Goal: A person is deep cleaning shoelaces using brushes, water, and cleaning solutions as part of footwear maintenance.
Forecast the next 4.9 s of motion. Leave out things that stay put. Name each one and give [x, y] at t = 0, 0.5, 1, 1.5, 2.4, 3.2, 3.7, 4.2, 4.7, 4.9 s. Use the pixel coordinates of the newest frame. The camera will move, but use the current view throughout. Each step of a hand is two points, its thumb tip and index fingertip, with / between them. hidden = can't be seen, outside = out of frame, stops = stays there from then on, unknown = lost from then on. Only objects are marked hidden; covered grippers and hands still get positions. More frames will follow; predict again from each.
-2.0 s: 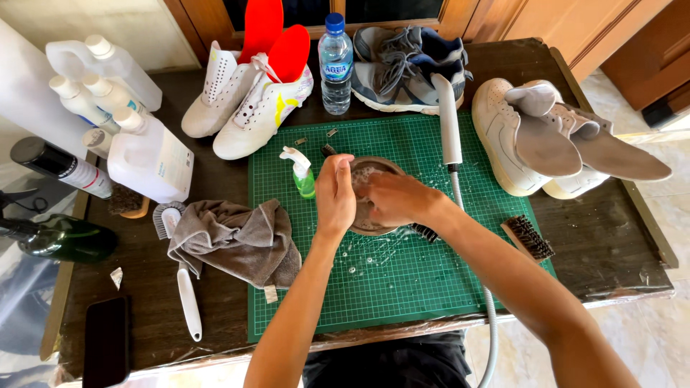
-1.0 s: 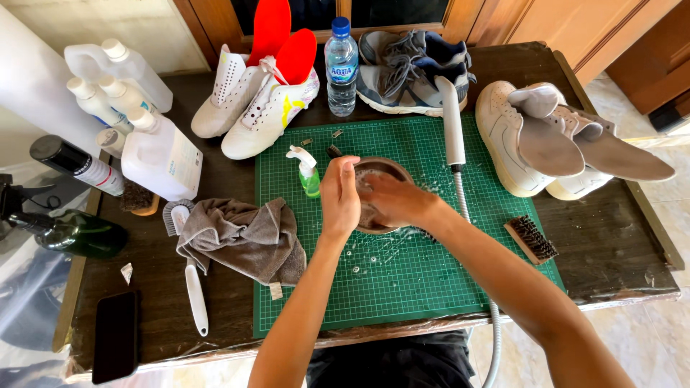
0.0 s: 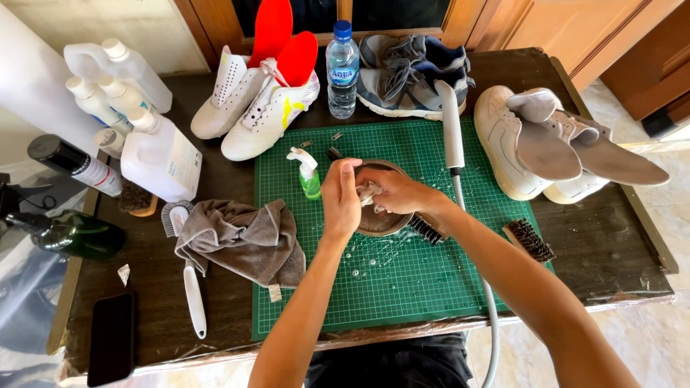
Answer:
bunch of white shoelaces: [369, 193] [380, 198] [380, 172] hidden hidden hidden hidden hidden hidden hidden
left hand: [344, 165]/[361, 164] [345, 165]/[365, 162] [361, 164]/[367, 152] [366, 154]/[371, 152] [384, 164]/[386, 186] [374, 140]/[365, 152] [373, 145]/[386, 153] [358, 146]/[367, 157] [374, 162]/[382, 186] [397, 162]/[389, 185]
right hand: [374, 197]/[357, 189] [356, 184]/[362, 185] [362, 160]/[365, 190] [366, 176]/[349, 179] [362, 171]/[373, 193] [384, 159]/[360, 183] [386, 138]/[364, 153] [372, 156]/[347, 165] [376, 146]/[360, 173] [383, 148]/[365, 173]

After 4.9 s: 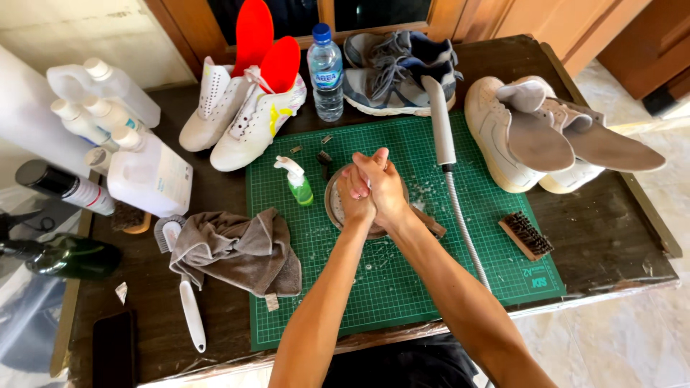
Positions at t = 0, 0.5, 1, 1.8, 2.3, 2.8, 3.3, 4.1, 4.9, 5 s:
bunch of white shoelaces: hidden hidden [373, 177] [373, 188] [380, 192] [374, 188] [378, 181] [347, 229] [337, 235] [331, 246]
gray-brown towel: [238, 250] [238, 250] [238, 250] [238, 250] [223, 253] [250, 247] [312, 267] [321, 283] stops
left hand: [382, 163]/[376, 187] [393, 167]/[374, 186] [339, 147]/[365, 154] [363, 190]/[367, 178] [275, 246]/[268, 228] [218, 241]/[218, 237] [317, 233]/[320, 241] [346, 244]/[326, 217] [300, 248]/[303, 250] [293, 252]/[297, 253]
right hand: [365, 152]/[350, 178] [366, 156]/[351, 178] [358, 164]/[348, 173] [376, 153]/[379, 183] [372, 170]/[376, 188] [373, 177]/[363, 179] [371, 165]/[365, 147] [364, 228]/[333, 207] [383, 203]/[375, 199] [382, 202]/[374, 198]

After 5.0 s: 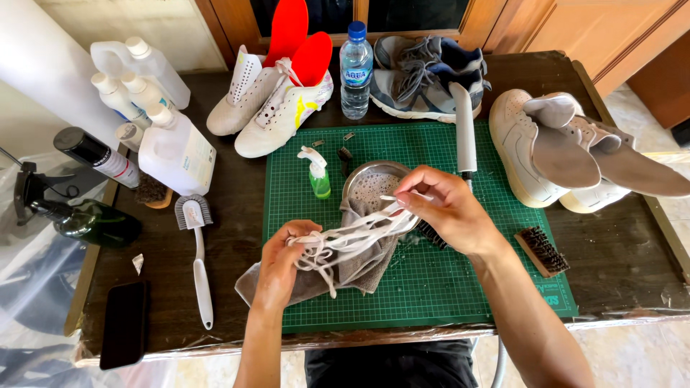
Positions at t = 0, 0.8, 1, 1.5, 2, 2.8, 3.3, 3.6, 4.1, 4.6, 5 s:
bunch of white shoelaces: [345, 239] [369, 232] [351, 230] [331, 235] [341, 215] [329, 243] [385, 175] [400, 187] [376, 201] [337, 193] [323, 200]
gray-brown towel: [326, 272] [326, 272] [326, 272] [326, 272] [326, 272] [326, 272] [326, 272] [326, 272] [326, 272] [326, 272] [343, 271]
left hand: [307, 242]/[310, 243] [348, 233]/[357, 238] [323, 230]/[329, 230] [303, 226]/[315, 227] [326, 208]/[338, 208] [368, 291]/[355, 196] [379, 171]/[384, 192] [411, 187]/[398, 205] [386, 204]/[374, 217] [336, 179]/[347, 192] [320, 185]/[333, 188]
right hand: [400, 200]/[394, 196] [399, 198]/[398, 191] [387, 226]/[379, 196] [361, 224]/[347, 223] [320, 256]/[302, 239] [326, 247]/[319, 251] [361, 248]/[345, 234] [425, 178]/[395, 164] [404, 151]/[409, 181] [367, 211]/[372, 191] [356, 247]/[355, 224]

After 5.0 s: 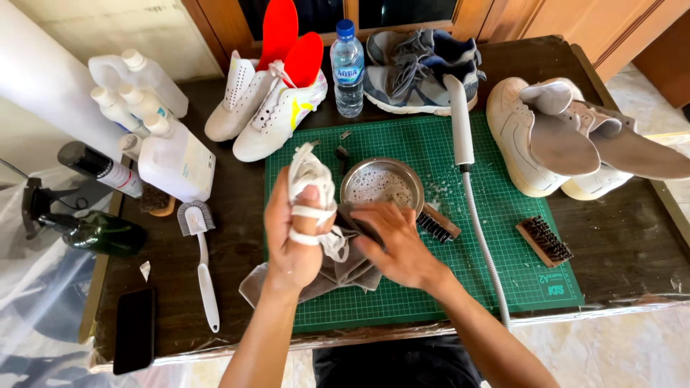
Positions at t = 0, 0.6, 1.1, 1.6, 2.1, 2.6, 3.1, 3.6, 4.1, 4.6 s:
bunch of white shoelaces: [314, 199] [324, 203] [324, 199] [323, 196] [323, 193] [350, 225] [376, 256] [366, 254] [350, 211] hidden
gray-brown towel: [336, 269] [373, 246] [352, 246] [355, 222] [381, 224] [366, 205] [420, 197] [408, 204] [391, 219] [380, 219]
left hand: [310, 185]/[324, 187] [321, 179]/[324, 189] [385, 237]/[388, 217] [366, 221]/[361, 227] [309, 184]/[328, 164] [377, 194]/[392, 175] [401, 258]/[361, 217] [364, 253]/[354, 231] [340, 217]/[344, 219] [359, 216]/[358, 215]
right hand: [355, 244]/[354, 221] [409, 221]/[392, 204] [396, 212]/[375, 196] [397, 186]/[355, 174] [414, 209]/[376, 197] [365, 206]/[373, 175] [397, 188]/[381, 194] [403, 181]/[390, 196] [369, 170]/[350, 184] [385, 195]/[375, 205]

